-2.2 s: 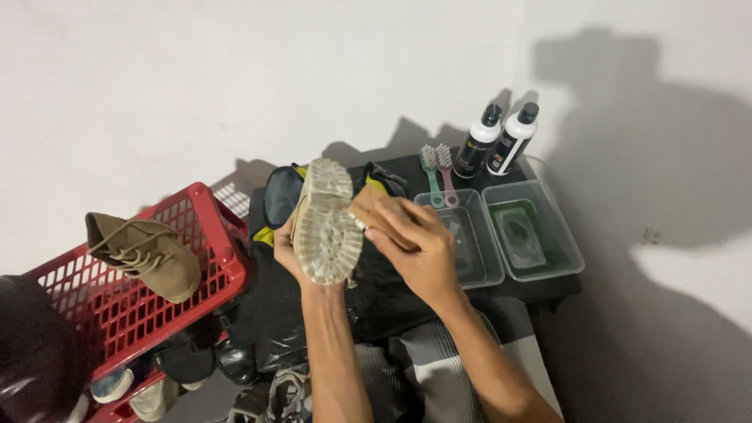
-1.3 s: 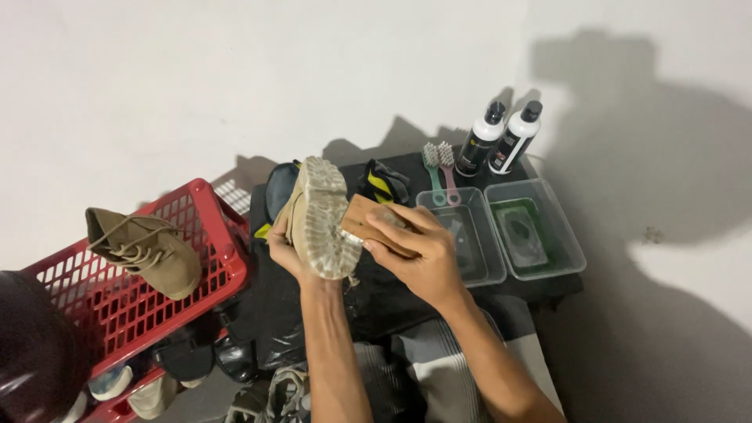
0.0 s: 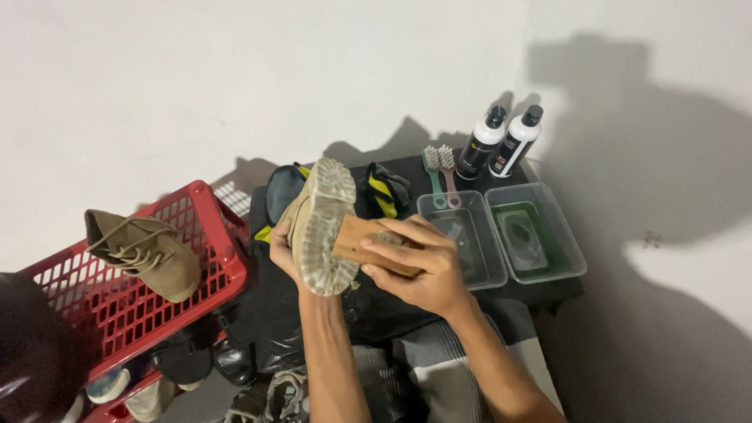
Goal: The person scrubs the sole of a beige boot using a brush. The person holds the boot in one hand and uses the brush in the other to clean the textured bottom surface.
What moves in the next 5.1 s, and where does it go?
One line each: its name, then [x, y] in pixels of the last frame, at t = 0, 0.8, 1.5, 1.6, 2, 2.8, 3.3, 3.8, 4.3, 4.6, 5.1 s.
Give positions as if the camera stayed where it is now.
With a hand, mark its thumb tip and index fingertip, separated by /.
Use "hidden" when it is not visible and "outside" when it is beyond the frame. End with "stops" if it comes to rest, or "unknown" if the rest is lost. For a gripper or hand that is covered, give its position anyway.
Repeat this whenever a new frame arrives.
beige lace-up boot: [324, 227] [339, 226] [338, 225] [331, 227] [345, 249] [342, 252] [339, 251] [327, 239] [320, 234] [320, 227] [335, 218]
wooden scrub brush: [371, 246] [386, 215] [360, 256] [340, 286] [416, 196] [415, 194] [390, 219] [379, 225] [377, 223] [378, 222] [387, 214]
left hand: [301, 217]/[302, 215] [313, 212]/[313, 216] [316, 208]/[326, 207] [302, 215]/[313, 221] [325, 222]/[324, 232] [328, 231]/[320, 228] [331, 234]/[322, 223] [324, 215]/[322, 206] [298, 215]/[303, 203] [289, 215]/[299, 204] [311, 197]/[319, 196]
right hand: [363, 259]/[361, 240] [380, 228]/[381, 209] [351, 276]/[355, 251] [333, 306]/[333, 284] [406, 207]/[421, 183] [406, 208]/[420, 182] [383, 236]/[395, 214] [370, 241]/[380, 219] [366, 236]/[374, 211] [374, 231]/[378, 207] [386, 218]/[395, 193]

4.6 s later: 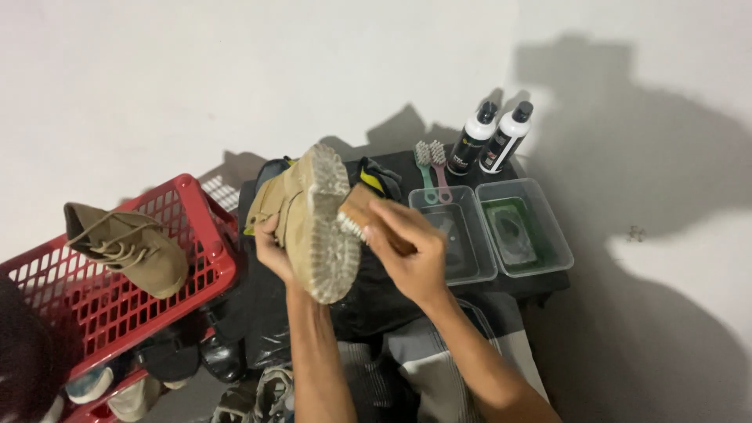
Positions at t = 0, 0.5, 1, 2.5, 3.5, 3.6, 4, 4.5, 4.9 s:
beige lace-up boot: [311, 222] [327, 213] [299, 213] [299, 219] [329, 235] [341, 236] [343, 228] [332, 230] [326, 232]
wooden scrub brush: [370, 216] [379, 208] [356, 226] [362, 231] [386, 210] [407, 190] [400, 194] [392, 257] [384, 251]
left hand: [279, 209]/[290, 198] [302, 191]/[310, 190] [272, 212]/[282, 204] [297, 211]/[300, 220] [291, 216]/[295, 216] [321, 212]/[332, 211] [328, 207]/[325, 237] [314, 213]/[312, 244] [309, 213]/[310, 243]
right hand: [366, 225]/[371, 200] [378, 212]/[387, 188] [349, 244]/[356, 212] [354, 245]/[355, 219] [377, 227]/[388, 200] [408, 201]/[422, 173] [392, 205]/[408, 177] [388, 277]/[381, 248] [379, 269]/[373, 249]

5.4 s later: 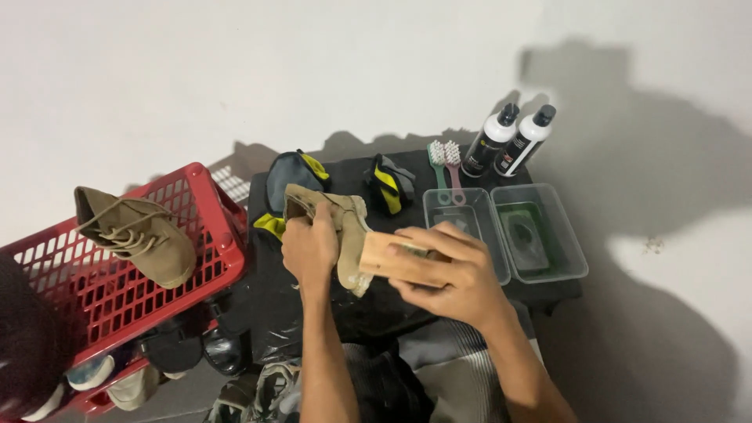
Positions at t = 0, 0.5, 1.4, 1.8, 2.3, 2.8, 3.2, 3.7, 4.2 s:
beige lace-up boot: [342, 233] [339, 235] [342, 226] [361, 200] [355, 209] [375, 214] [375, 216] [375, 215] [363, 218]
wooden scrub brush: [399, 258] [419, 225] [416, 218] [422, 208] [452, 199] [445, 189] [458, 186] [424, 225] [447, 197]
left hand: [323, 207]/[323, 239] [317, 210]/[321, 237] [325, 200]/[340, 207] [326, 181]/[354, 180] [357, 205]/[373, 204] [360, 215]/[400, 221] [367, 223]/[395, 229] [373, 227]/[399, 229] [361, 224]/[390, 221]
right hand: [390, 274]/[390, 256] [417, 236]/[413, 216] [411, 227]/[429, 195] [434, 215]/[429, 190] [467, 206]/[471, 172] [450, 199]/[467, 163] [457, 203]/[477, 172] [415, 243]/[436, 209] [442, 208]/[459, 182]

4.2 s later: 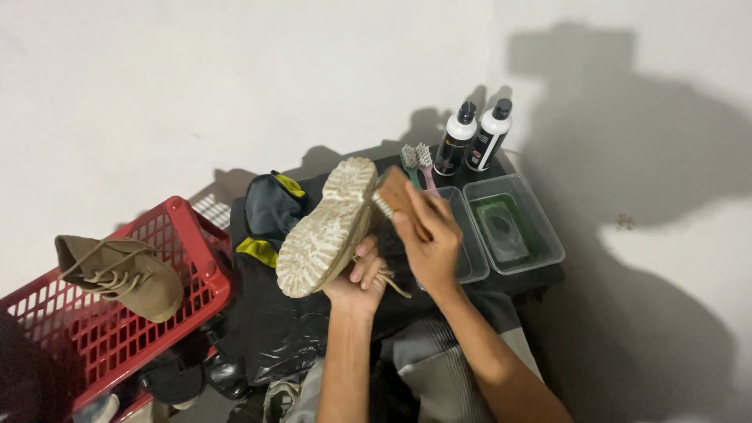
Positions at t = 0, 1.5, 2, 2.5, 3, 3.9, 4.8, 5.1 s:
beige lace-up boot: [329, 230] [308, 210] [343, 232] [328, 240] [322, 235] [326, 243] [353, 269] [346, 274]
wooden scrub brush: [399, 201] [394, 211] [401, 201] [384, 223] [364, 211] [354, 214] [376, 228] [368, 204]
left hand: [329, 236]/[354, 230] [334, 203]/[358, 235] [348, 225]/[336, 260] [341, 235]/[319, 271] [334, 233]/[325, 267] [302, 217]/[319, 213] [329, 234]/[343, 226] [320, 252]/[334, 247]
right hand: [397, 212]/[408, 186] [390, 229]/[409, 198] [396, 208]/[405, 184] [375, 232]/[380, 205] [366, 216]/[374, 191] [354, 228]/[359, 198] [374, 247]/[382, 213] [360, 214]/[366, 188]

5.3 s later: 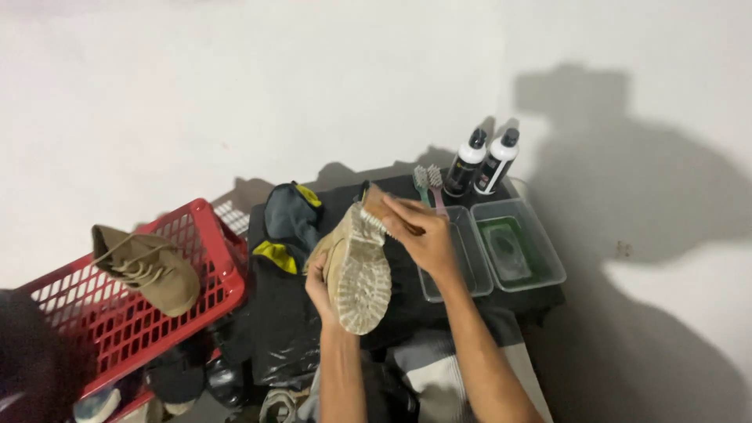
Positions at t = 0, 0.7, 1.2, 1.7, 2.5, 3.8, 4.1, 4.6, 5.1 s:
beige lace-up boot: [355, 267] [344, 258] [359, 229] [353, 231] [339, 242] [349, 237] [348, 245] [336, 241] [332, 246]
wooden scrub brush: [387, 210] [381, 262] [391, 230] [386, 232] [376, 261] [366, 273] [380, 250] [354, 290] [365, 273]
left hand: [330, 246]/[344, 240] [324, 249]/[333, 242] [347, 199]/[359, 203] [340, 209]/[354, 205] [322, 224]/[338, 218] [330, 228]/[341, 221] [330, 229]/[339, 219] [311, 235]/[317, 229] [307, 239]/[313, 231]
right hand: [383, 216]/[384, 194] [370, 285]/[377, 246] [392, 239]/[393, 207] [384, 244]/[390, 214] [360, 273]/[369, 240] [347, 288]/[360, 253] [370, 258]/[383, 229] [337, 303]/[347, 270] [349, 284]/[358, 252]

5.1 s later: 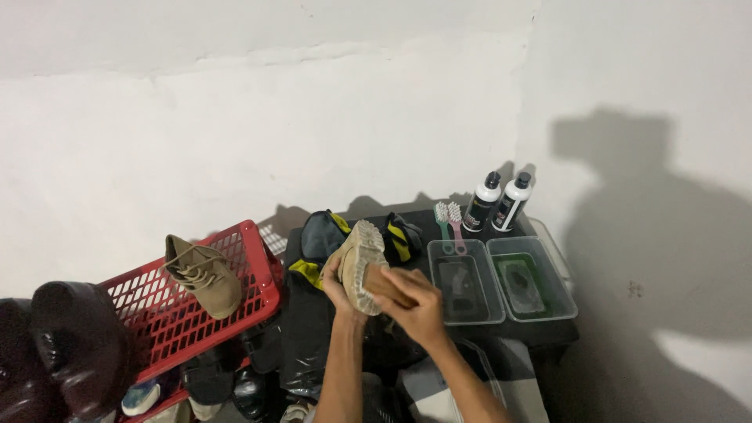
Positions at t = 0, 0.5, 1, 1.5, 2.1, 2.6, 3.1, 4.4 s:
beige lace-up boot: [360, 266] [359, 264] [361, 267] [365, 274] [380, 285] [373, 279] [374, 278] [382, 273]
wooden scrub brush: [387, 286] [386, 279] [385, 277] [389, 271] [423, 238] [405, 264] [412, 243] [414, 255]
left hand: [338, 257]/[344, 251] [341, 252]/[349, 246] [342, 255]/[353, 249] [352, 254]/[361, 249] [369, 260]/[378, 259] [365, 256]/[370, 255] [358, 261]/[365, 257] [369, 256]/[379, 255]
right hand: [372, 295]/[382, 267] [374, 288]/[386, 258] [375, 289]/[389, 257] [380, 282]/[391, 253] [416, 244]/[431, 223] [397, 274]/[413, 248] [405, 250]/[422, 227] [405, 262]/[421, 236]

